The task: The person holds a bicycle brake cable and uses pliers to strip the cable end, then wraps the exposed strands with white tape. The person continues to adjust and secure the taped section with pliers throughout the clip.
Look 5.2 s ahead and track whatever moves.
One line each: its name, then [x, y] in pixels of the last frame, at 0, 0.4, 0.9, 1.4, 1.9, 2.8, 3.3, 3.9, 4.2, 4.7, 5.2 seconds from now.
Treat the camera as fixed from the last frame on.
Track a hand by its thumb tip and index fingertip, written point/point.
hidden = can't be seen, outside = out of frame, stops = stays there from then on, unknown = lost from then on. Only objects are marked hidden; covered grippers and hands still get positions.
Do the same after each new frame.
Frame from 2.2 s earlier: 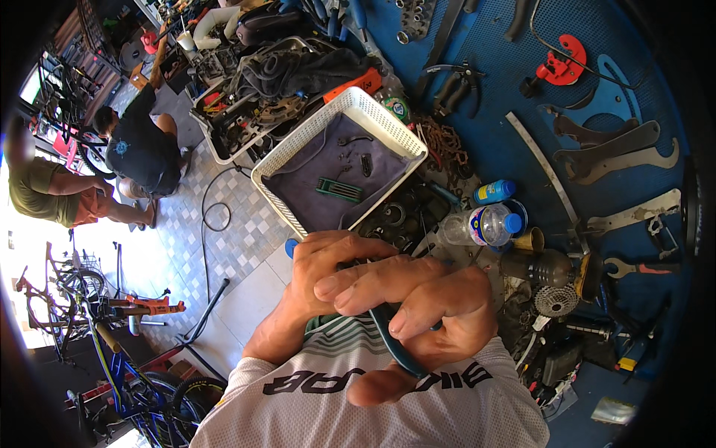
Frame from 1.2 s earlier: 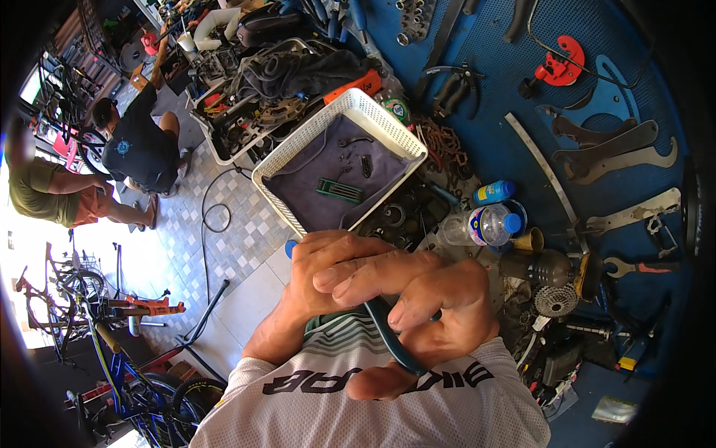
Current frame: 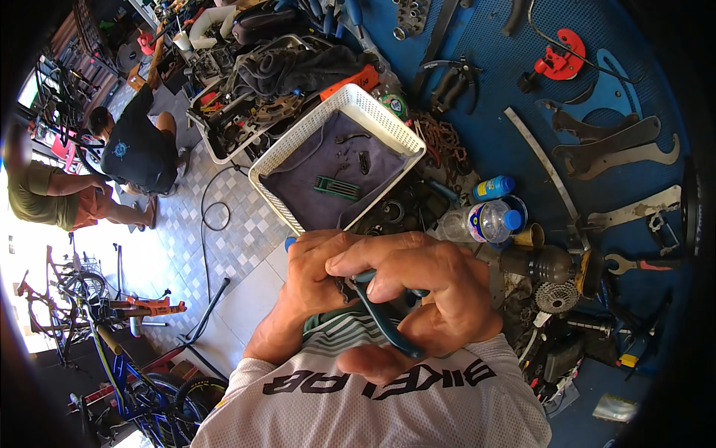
teal-handled pliers: [371, 300] [369, 292] [369, 294] [371, 297] [372, 296] [373, 295] [374, 286] [377, 298] [387, 277] [465, 233] [493, 263]
small black bicycle brake part: [346, 290] [346, 285] [346, 287] hidden hidden hidden [354, 288] [351, 274] [350, 267] [339, 261] [410, 277]
left hand: [375, 276]/[370, 249] [374, 274]/[366, 247] [372, 273]/[357, 253] [369, 275]/[362, 252] [367, 276]/[360, 255] [370, 275]/[356, 261] [375, 277]/[363, 256] [368, 273]/[355, 257] [366, 261]/[362, 241] [387, 255]/[389, 229] [409, 279]/[416, 254]
right hand: [330, 374]/[372, 281] [329, 361]/[374, 278] [337, 351]/[374, 282] [339, 353]/[371, 291] [349, 362]/[378, 302] [352, 364]/[384, 292] [361, 371]/[399, 291] [351, 354]/[393, 296] [379, 340]/[414, 259] [565, 243]/[527, 190] [541, 302]/[544, 233]

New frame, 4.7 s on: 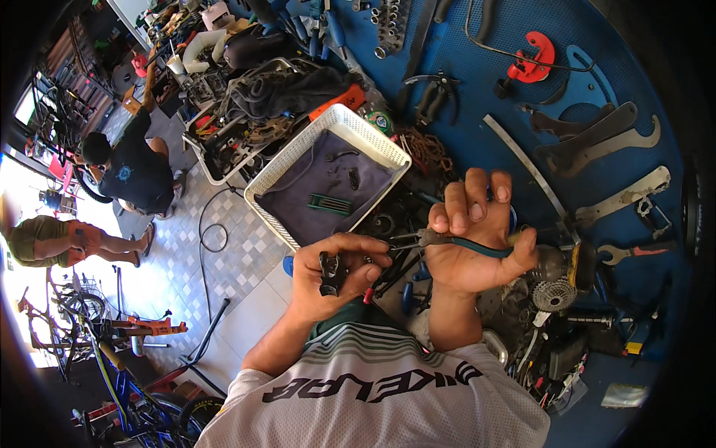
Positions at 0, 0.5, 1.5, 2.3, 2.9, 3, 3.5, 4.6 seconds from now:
teal-handled pliers: [445, 239] [476, 265] [265, 224] [243, 186] [323, 201] [338, 218] [416, 297] [221, 207]
small black bicycle brake part: [331, 273] [404, 289] hidden hidden hidden hidden hidden hidden
left hand: [375, 266]/[376, 242] [404, 292]/[409, 267] [261, 231]/[273, 223] [238, 173]/[254, 179] [325, 218]/[328, 219] [340, 235]/[343, 237] [409, 316]/[400, 310] [236, 209]/[222, 216]
right hand: [543, 239]/[501, 193] [526, 298]/[524, 233] [304, 279]/[305, 219] [261, 113]/[265, 105] [389, 268]/[402, 259] [404, 299]/[417, 292] [450, 349]/[457, 344] [254, 208]/[256, 190]

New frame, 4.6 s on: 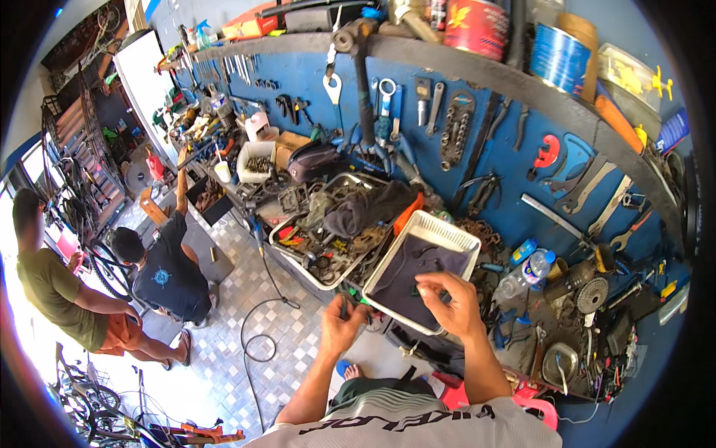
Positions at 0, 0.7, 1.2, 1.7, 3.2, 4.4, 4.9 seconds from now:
teal-handled pliers: [348, 306] [296, 298] [332, 270] [340, 258] [344, 255] [332, 276] [319, 284]
dark grey rag: [367, 208] [363, 210] [360, 211] [353, 217] [358, 222] [340, 259] [363, 214]
left hand: [363, 305]/[350, 314] [307, 299]/[298, 300] [339, 278]/[331, 277] [347, 268]/[338, 263] [346, 272]/[349, 267] [333, 289]/[320, 276] [328, 289]/[316, 288]
right hand: [422, 290]/[421, 277] [365, 219]/[375, 217] [363, 220]/[369, 221] [359, 221]/[364, 222] [353, 229]/[357, 224] [341, 260]/[340, 256] [377, 196]/[377, 186]

